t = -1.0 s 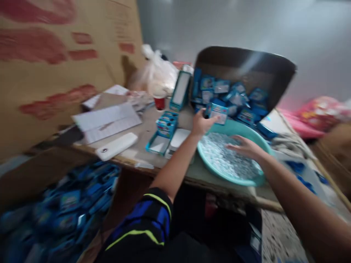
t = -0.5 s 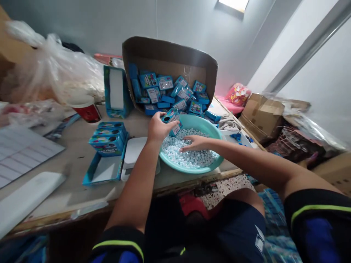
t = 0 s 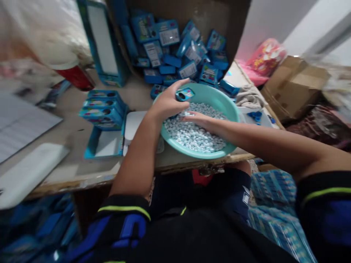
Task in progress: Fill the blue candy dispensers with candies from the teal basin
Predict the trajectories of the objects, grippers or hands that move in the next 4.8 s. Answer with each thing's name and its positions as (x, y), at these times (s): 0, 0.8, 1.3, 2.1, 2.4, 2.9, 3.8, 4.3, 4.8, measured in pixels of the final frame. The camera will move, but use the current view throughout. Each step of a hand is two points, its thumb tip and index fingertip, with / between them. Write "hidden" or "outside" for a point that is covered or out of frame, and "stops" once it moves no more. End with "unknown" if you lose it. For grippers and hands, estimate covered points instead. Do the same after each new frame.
blue candy dispenser: (185, 96) (177, 93) (191, 105) (191, 104) (191, 101) (186, 94) (179, 93) (185, 101) (182, 103)
handful of white and blue candies: hidden hidden (214, 86) (204, 95) (202, 93) hidden hidden hidden hidden
left hand: (185, 104)/(186, 82) (190, 88)/(167, 66) (199, 110)/(195, 96) (198, 114)/(195, 99) (197, 110)/(193, 97) (192, 102)/(187, 88) (184, 98)/(180, 86) (189, 106)/(186, 91) (188, 110)/(181, 86)
right hand: (177, 117)/(175, 117) (183, 99)/(175, 111) (212, 64)/(201, 79) (212, 61)/(196, 80) (212, 61)/(197, 81) (194, 71)/(186, 81) (180, 123)/(187, 120) unknown

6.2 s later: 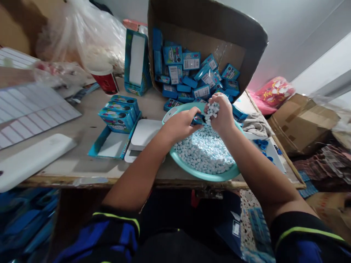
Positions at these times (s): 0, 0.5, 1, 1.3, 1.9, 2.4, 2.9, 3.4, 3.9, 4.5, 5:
blue candy dispenser: (199, 119) (197, 114) (200, 116) (199, 114) (194, 113) (194, 113) (172, 118) (148, 124) (148, 124) (142, 88) (197, 109)
left hand: (201, 126)/(201, 114) (202, 122)/(202, 108) (203, 124)/(201, 110) (201, 121)/(197, 106) (199, 120)/(193, 108) (199, 121)/(194, 108) unknown
right hand: (212, 93)/(215, 98) (225, 83)/(214, 99) (224, 79)/(210, 95) (218, 80)/(209, 92) (194, 107)/(198, 96) (195, 111)/(202, 112) (184, 129)/(188, 125) (188, 138)/(188, 136) (190, 140)/(190, 138) (182, 147)/(178, 127) (187, 149)/(184, 139)

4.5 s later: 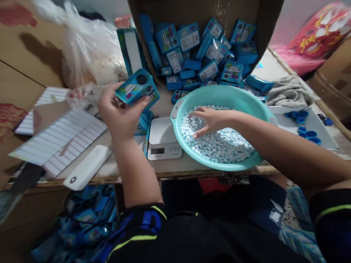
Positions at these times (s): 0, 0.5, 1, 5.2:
blue candy dispenser: (137, 91) (202, 95) (211, 108) (208, 104)
left hand: (154, 97)/(138, 85) (204, 105)/(198, 94) (212, 115)/(209, 107) (214, 111)/(209, 95)
right hand: (194, 138)/(187, 118) (199, 140)/(195, 130) (220, 54)/(215, 67) (211, 94)/(204, 90)

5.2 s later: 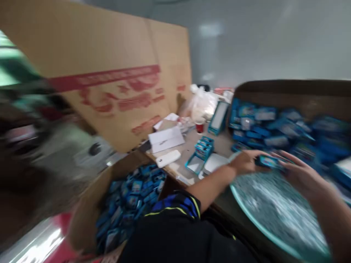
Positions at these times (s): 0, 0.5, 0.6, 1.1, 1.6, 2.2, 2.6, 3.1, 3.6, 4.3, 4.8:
blue candy dispenser: (269, 163) (268, 162) (268, 162) (266, 161) (235, 144) (222, 154) (222, 154) (222, 154) (222, 154) (232, 151) (232, 153)
right hand: (274, 157)/(269, 151) (241, 162)/(235, 136) unknown

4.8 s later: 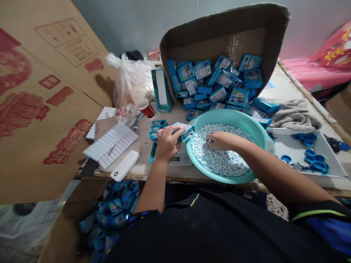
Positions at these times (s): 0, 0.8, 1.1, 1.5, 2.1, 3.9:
blue candy dispenser: (183, 132) (172, 139) stops
left hand: (179, 138)/(186, 127) (169, 138)/(164, 128) (155, 133)/(155, 129) (154, 136)/(156, 131) (153, 138)/(148, 130) (169, 144)/(165, 136)

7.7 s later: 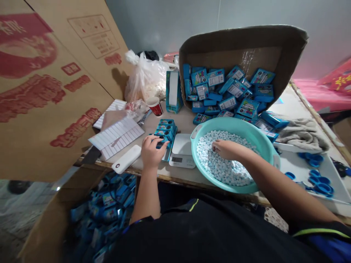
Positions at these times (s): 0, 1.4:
blue candy dispenser: (159, 141) (161, 133)
left hand: (167, 141)/(164, 142) (202, 120)/(198, 107)
right hand: (218, 150)/(215, 152) (210, 165)/(208, 156)

